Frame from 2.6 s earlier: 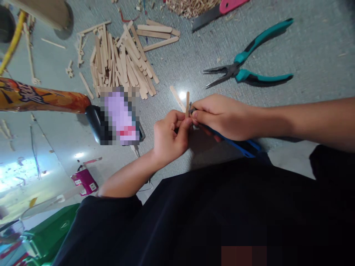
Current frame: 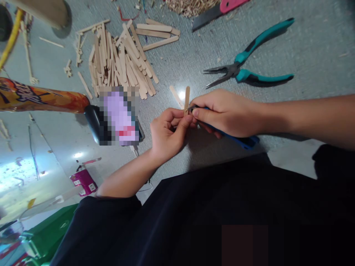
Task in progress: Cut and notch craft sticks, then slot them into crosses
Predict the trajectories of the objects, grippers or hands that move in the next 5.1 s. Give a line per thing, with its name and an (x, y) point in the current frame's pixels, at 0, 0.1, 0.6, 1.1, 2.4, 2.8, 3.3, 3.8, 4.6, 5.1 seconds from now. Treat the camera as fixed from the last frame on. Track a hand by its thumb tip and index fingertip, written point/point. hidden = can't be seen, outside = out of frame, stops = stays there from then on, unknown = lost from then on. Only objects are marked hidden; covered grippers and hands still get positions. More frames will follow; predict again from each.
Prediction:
blue utility knife: (222, 132) (223, 132) (224, 127) (222, 124) (219, 126) (214, 128) (215, 126) (215, 127) (222, 134) (225, 130)
left hand: (199, 116)/(186, 120) (200, 118)/(186, 121) (200, 116)/(184, 121) (199, 115)/(182, 117) (194, 113)/(181, 120) (192, 110)/(181, 119) (190, 109)/(177, 116) (193, 110)/(181, 119) (203, 124)/(189, 126) (201, 116)/(184, 122)
right hand: (184, 119)/(199, 125) (184, 119)/(199, 125) (181, 118)/(202, 125) (184, 119)/(200, 125) (183, 118)/(198, 124) (183, 113)/(197, 122) (186, 111)/(197, 121) (186, 111)/(196, 121) (185, 115)/(201, 124) (182, 114)/(202, 123)

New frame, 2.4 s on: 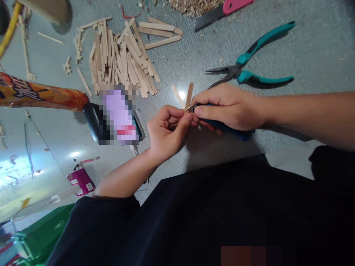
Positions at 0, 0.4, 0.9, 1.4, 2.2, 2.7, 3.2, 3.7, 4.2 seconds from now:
wooden craft stick: (189, 100) (186, 99) (183, 98) (186, 101) (190, 106) (190, 103) (189, 102) (188, 102) (190, 108)
blue utility knife: (221, 126) (215, 127) (216, 126) (217, 127) (223, 134) (226, 130) (226, 126) (224, 127) (226, 137)
left hand: (196, 112)/(182, 119) (195, 110)/(182, 118) (192, 108)/(179, 115) (195, 109)/(182, 118) (205, 124)/(190, 125) (203, 115)/(186, 122) (197, 111)/(182, 119) (197, 112)/(186, 118) (195, 119)/(190, 122)
right hand: (185, 117)/(199, 124) (185, 113)/(199, 122) (187, 111)/(199, 120) (188, 110)/(197, 120) (187, 114)/(202, 124) (184, 114)/(203, 123) (183, 112)/(204, 121) (182, 112)/(202, 122) (188, 116)/(201, 124)

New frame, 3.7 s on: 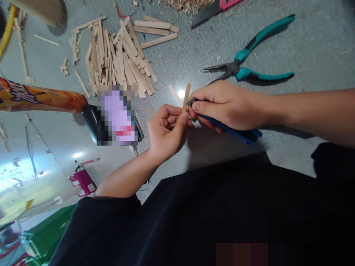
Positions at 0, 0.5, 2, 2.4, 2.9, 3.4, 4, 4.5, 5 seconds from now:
blue utility knife: (223, 126) (225, 136) (217, 121) (217, 122) (219, 127) (223, 136) (220, 128) (219, 130) (224, 126)
left hand: (194, 112)/(184, 118) (194, 119)/(188, 122) (191, 110)/(180, 117) (192, 109)/(181, 116) (193, 111)/(182, 116) (198, 120)/(186, 121) (193, 111)/(179, 117) stops
right hand: (180, 112)/(201, 121) (187, 115)/(199, 124) (185, 112)/(204, 121) (183, 115)/(204, 120) (185, 112)/(200, 121) (184, 117)/(200, 123) (180, 114)/(198, 124) (189, 114)/(201, 121) (183, 118)/(201, 123)

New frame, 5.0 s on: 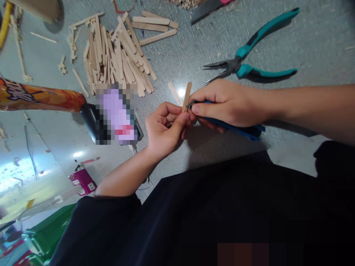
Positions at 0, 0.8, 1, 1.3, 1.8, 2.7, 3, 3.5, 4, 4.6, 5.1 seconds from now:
blue utility knife: (224, 125) (224, 130) (223, 129) (224, 126) (223, 128) (212, 104) (216, 117) (211, 105) (210, 101) (210, 98) (220, 106)
left hand: (194, 109)/(180, 117) (198, 113)/(184, 117) (199, 113)/(184, 120) (197, 111)/(180, 118) (197, 110)/(183, 119) (195, 109)/(182, 109) stops
right hand: (183, 116)/(201, 122) (184, 115)/(201, 121) (185, 116)/(203, 123) (183, 116)/(203, 123) (183, 114)/(206, 121) (186, 116)/(201, 120) (184, 108)/(201, 117) (186, 118)/(205, 119) (183, 113)/(202, 117) (184, 109)/(200, 116) (177, 95)/(207, 100)

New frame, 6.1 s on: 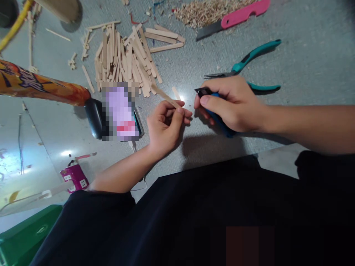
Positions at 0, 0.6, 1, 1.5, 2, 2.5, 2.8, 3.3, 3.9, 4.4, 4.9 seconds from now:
wooden craft stick: (168, 98) (187, 96) (188, 98) (193, 100) (193, 100) (191, 96) (191, 94) (192, 99) (191, 97) (191, 95) (192, 98)
blue utility knife: (216, 116) (215, 128) (217, 131) (219, 139) (221, 138) (224, 128) (221, 129) (221, 134) stops
left hand: (188, 104)/(183, 107) (199, 110)/(190, 118) (197, 112)/(188, 121) (198, 115)/(190, 123) (196, 115)/(190, 123) (197, 113)/(186, 121) (198, 110)/(185, 121) (199, 118)/(189, 122) (201, 117)/(186, 124) (198, 111)/(185, 121) (201, 115)/(188, 124)
right hand: (194, 104)/(204, 112) (188, 113)/(201, 121) (189, 112)/(202, 120) (187, 116)/(198, 124) (185, 118)/(196, 125) (181, 116)/(198, 123) (182, 114)/(198, 122) (184, 117)/(198, 125) (182, 116)/(199, 123) (182, 113)/(198, 122) (182, 116)/(198, 125)

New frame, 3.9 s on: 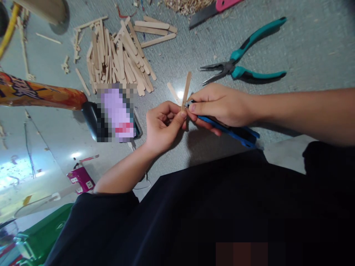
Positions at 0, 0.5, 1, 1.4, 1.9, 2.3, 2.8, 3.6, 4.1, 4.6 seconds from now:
wooden craft stick: (186, 93) (185, 90) (186, 93) (183, 90) (188, 91) (187, 88) (187, 93) (186, 88) (187, 90) (185, 86)
blue utility knife: (221, 128) (219, 125) (220, 128) (217, 125) (221, 124) (221, 121) (218, 129) (219, 122) (223, 121) (217, 119)
left hand: (197, 113)/(183, 121) (193, 107)/(182, 118) (197, 112)/(185, 121) (193, 107)/(183, 118) (197, 110)/(185, 119) (192, 105)/(184, 116) (193, 105)/(188, 115) (192, 104)/(185, 114) (194, 105)/(186, 117) (191, 102)/(183, 111)

